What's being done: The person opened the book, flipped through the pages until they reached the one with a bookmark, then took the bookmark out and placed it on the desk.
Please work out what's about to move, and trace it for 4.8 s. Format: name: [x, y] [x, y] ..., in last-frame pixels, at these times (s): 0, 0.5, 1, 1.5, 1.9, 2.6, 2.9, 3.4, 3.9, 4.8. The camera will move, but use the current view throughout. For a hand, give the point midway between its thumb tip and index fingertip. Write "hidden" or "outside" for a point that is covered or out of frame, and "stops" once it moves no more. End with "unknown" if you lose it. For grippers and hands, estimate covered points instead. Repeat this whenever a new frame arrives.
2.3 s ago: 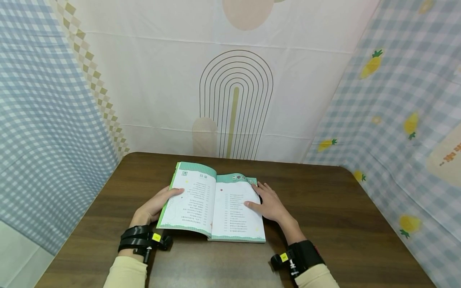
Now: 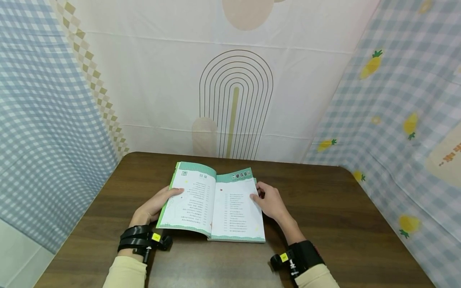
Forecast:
right hand: [253, 193] [253, 193] [253, 194] [253, 193] [253, 194] [252, 186] [252, 182] [251, 183] [249, 184] [247, 182]

